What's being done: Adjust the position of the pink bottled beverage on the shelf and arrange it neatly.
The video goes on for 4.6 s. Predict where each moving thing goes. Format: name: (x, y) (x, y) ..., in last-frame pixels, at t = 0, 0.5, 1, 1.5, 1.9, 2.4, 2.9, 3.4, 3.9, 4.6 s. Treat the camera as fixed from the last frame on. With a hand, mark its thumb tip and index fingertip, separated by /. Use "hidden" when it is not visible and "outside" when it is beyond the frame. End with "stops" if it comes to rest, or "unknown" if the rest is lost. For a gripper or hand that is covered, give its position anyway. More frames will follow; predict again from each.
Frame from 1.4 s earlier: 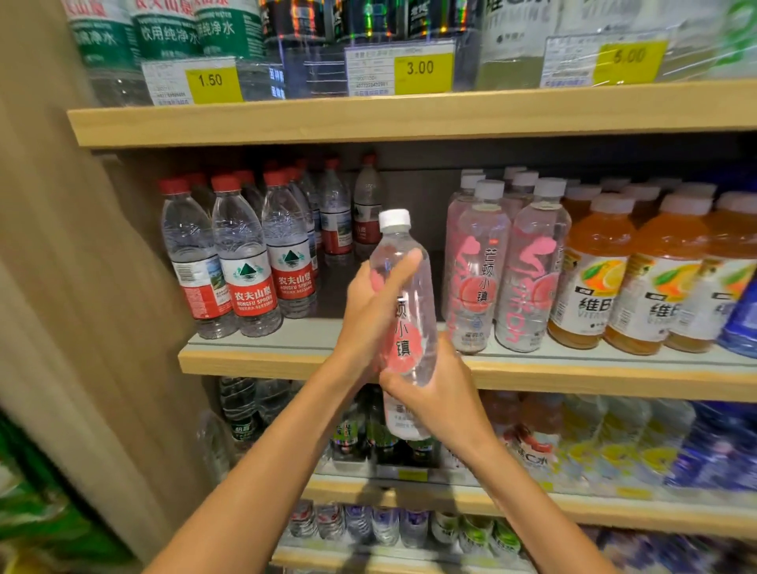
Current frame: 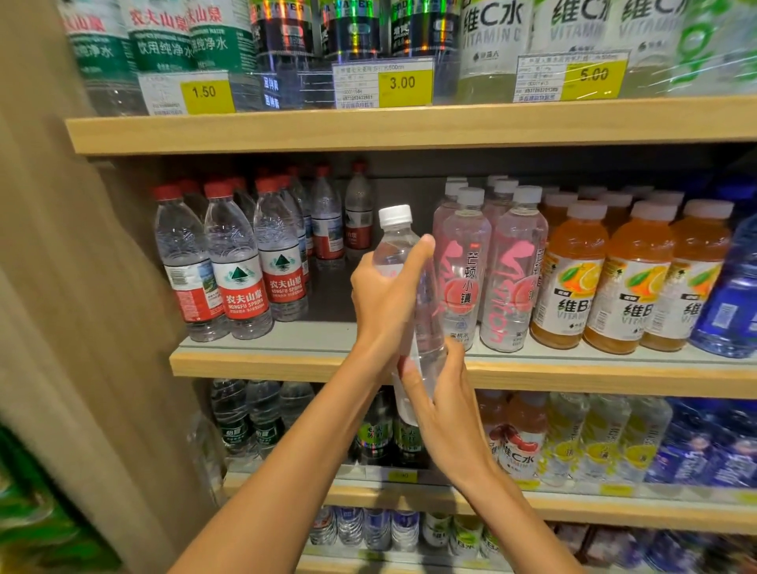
pink peach drink bottle with white cap: (410, 315) (412, 332) (406, 303) (402, 277) (400, 275) (400, 275) (411, 273) stops
left hand: (428, 238)/(420, 247) (408, 230)/(456, 252) (380, 253)/(399, 258) (360, 357)/(353, 347) (362, 358)/(354, 344) (410, 333)/(395, 302) (421, 330)/(405, 301) (423, 328)/(403, 300) (417, 328)/(402, 300) (413, 330)/(396, 301)
right hand: (405, 360)/(422, 329) (403, 383)/(377, 366) (369, 351)/(390, 329) (366, 310)/(402, 290) (377, 325)/(413, 298) (493, 334)/(528, 311) (486, 330)/(520, 309) (488, 326)/(524, 308) (447, 329)/(477, 311) (478, 323)/(521, 295)

